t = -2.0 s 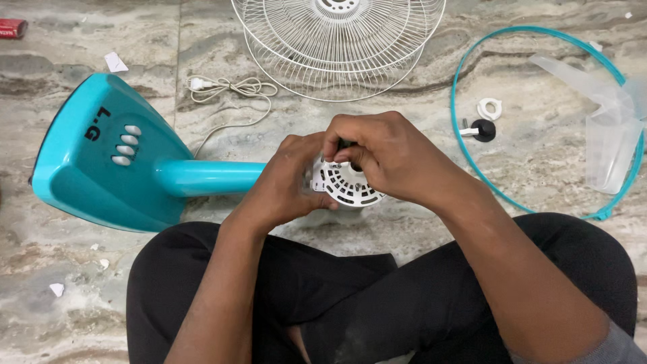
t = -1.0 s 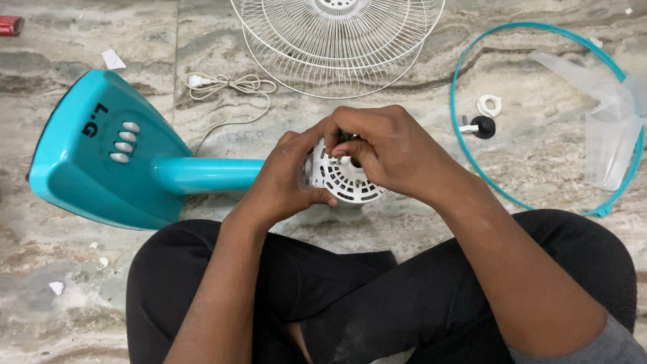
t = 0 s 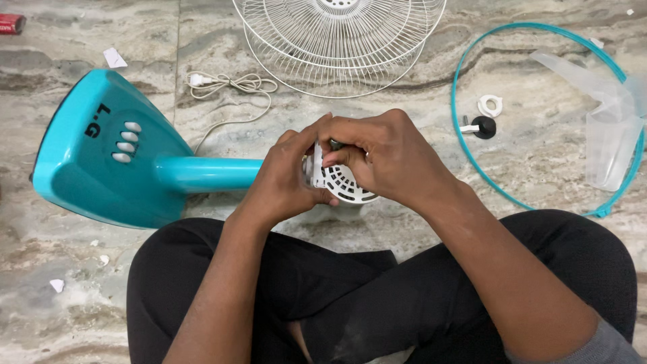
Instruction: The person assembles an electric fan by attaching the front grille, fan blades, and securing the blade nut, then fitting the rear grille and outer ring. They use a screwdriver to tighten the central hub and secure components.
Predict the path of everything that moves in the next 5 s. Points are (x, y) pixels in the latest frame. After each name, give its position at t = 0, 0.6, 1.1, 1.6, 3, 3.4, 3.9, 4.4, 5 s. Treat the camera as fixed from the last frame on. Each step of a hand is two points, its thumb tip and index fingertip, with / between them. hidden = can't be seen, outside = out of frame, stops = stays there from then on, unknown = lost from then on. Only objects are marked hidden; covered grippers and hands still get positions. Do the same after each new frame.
green-handled screwdriver: (336, 145) (332, 135) (351, 123) (407, 138) (401, 150) (399, 154) (401, 151) (377, 117) (341, 145)
left hand: (340, 212)/(330, 115) (338, 211)/(329, 118) (337, 209)/(326, 116) (340, 214)/(332, 114) (328, 198)/(319, 137) (321, 210)/(319, 128) (327, 205)/(324, 137) stops
right hand: (328, 157)/(330, 151) (312, 143)/(330, 137) (328, 129)/(340, 128) (382, 148)/(392, 150) (381, 186)/(385, 154) (390, 194)/(381, 155) (394, 195)/(384, 151) (368, 117)/(365, 104) (335, 148)/(338, 137)

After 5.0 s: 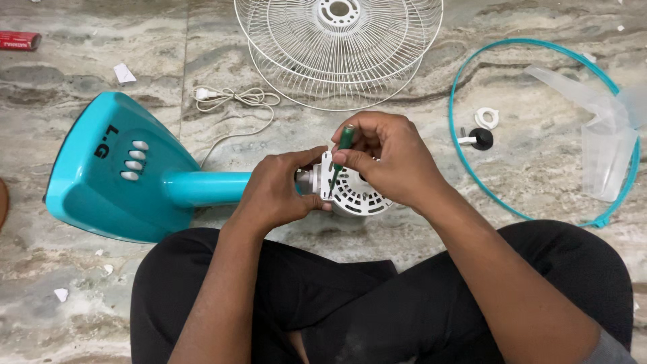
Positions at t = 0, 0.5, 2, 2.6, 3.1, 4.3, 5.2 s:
green-handled screwdriver: (342, 155) (343, 153) (431, 133) (452, 138) (509, 103) (446, 110) (527, 119)
white wire fan grille with perforated hub: (339, 10) (339, 10) (339, 10) (339, 10) (339, 10) (339, 11) (357, 23)
left hand: (330, 214)/(325, 149) (333, 212)/(328, 148) (343, 210)/(324, 150) (418, 168)/(409, 128) (470, 105)/(449, 104) (300, 70)/(286, 77) (247, 118)/(230, 95)
right hand: (335, 157)/(338, 147) (329, 154)/(342, 147) (438, 106)/(430, 111) (425, 141)/(415, 147) (503, 107)/(482, 102) (445, 116)/(430, 115) (564, 45)/(512, 71)

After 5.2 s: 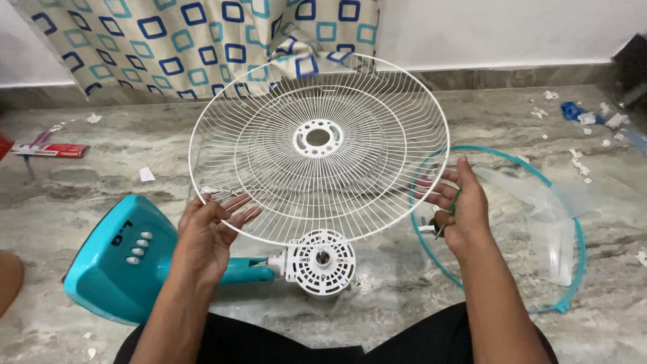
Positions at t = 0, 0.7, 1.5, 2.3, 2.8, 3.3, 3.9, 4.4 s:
green-handled screwdriver: (452, 207) (462, 218) (454, 219) (453, 211) (457, 205) (450, 207) (461, 219) (459, 230)
white wire fan grille with perforated hub: (317, 138) (310, 221) (311, 249) (294, 221) (297, 215) (305, 237) (312, 231) (313, 244)
left hand: (226, 211)/(215, 192) (156, 221)/(186, 211) (133, 245)/(216, 225) (84, 244)/(189, 235) (127, 267)/(169, 212) (106, 244)/(192, 218) (156, 256)/(202, 210) (179, 234)/(198, 228)
right hand: (463, 156)/(436, 171) (467, 168)/(426, 186) (457, 164)/(428, 193) (436, 185)/(422, 175) (454, 158)/(422, 173) (432, 177)/(412, 175) (444, 172)/(417, 193) (430, 192)/(416, 211)

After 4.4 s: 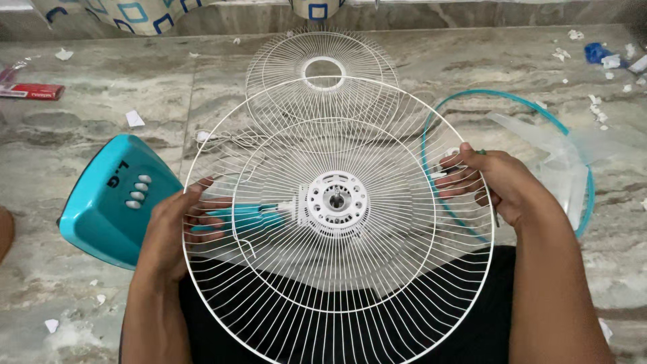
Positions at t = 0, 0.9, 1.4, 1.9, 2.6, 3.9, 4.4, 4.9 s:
left hand: (196, 187)/(213, 182) (203, 189)/(217, 187) (203, 190)/(215, 188) (204, 190)/(218, 189) (205, 187)/(218, 186) (199, 202)/(211, 196) stops
right hand: (462, 145)/(442, 166) (461, 150)/(446, 172) (458, 151)/(444, 172) (458, 151)/(443, 172) (457, 154)/(443, 174) (468, 162)/(449, 178) stops

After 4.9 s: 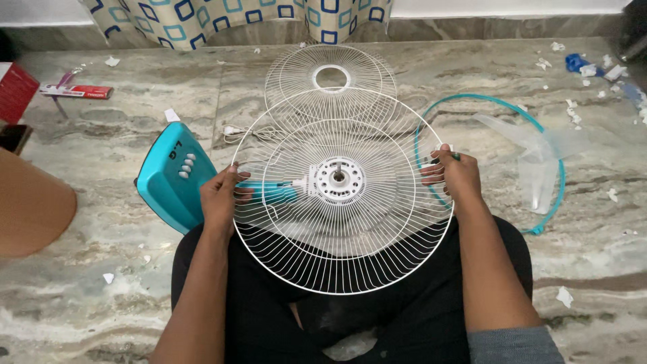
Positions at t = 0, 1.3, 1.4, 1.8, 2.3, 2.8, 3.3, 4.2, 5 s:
green-handled screwdriver: (456, 158) (457, 163) (473, 161) (392, 180) (364, 183) (338, 177) (336, 165) (368, 159) (365, 160)
white wire fan grille with perforated hub: (339, 179) (336, 179) (340, 180) (342, 178) (339, 179) (334, 178) (331, 165) (336, 161) (339, 162)
left hand: (233, 169)/(240, 166) (224, 167)/(234, 167) (229, 169)/(219, 163) (321, 188)/(315, 169) (321, 185)/(318, 179) (317, 177)/(316, 173) (314, 170)/(311, 164) (325, 178)/(316, 160) (332, 186)/(318, 162)
right hand: (442, 146)/(432, 159) (437, 148)/(440, 166) (444, 147)/(455, 155) (367, 193)/(381, 169) (346, 198)/(352, 169) (324, 185)/(339, 178) (324, 176)/(337, 166) (349, 185)/(355, 148) (354, 185)/(354, 153)

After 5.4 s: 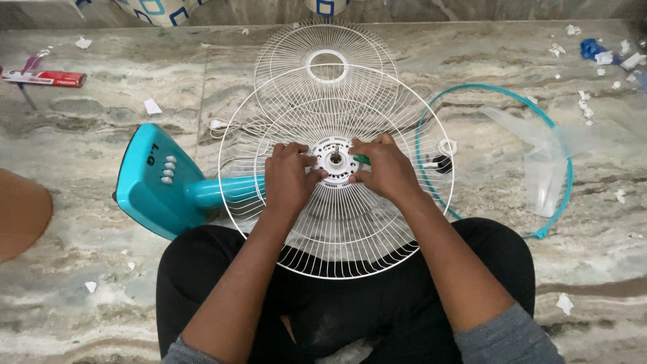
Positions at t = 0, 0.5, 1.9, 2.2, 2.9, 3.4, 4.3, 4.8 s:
green-handled screwdriver: (362, 160) (361, 162) (377, 139) (367, 155) (466, 102) (448, 143) stops
left hand: (323, 174)/(315, 162) (317, 161)/(314, 160) (333, 162)/(329, 148) (336, 160)/(332, 151) (349, 149)/(341, 141) (343, 151)/(340, 140) (334, 160)/(330, 149) (334, 162)/(330, 150)
right hand: (351, 186)/(352, 152) (356, 167)/(352, 154) (361, 144)/(367, 144) (353, 160)/(356, 160) (442, 106)/(440, 104) (445, 159)/(456, 153) (442, 145)/(452, 138) (439, 151)/(452, 136)

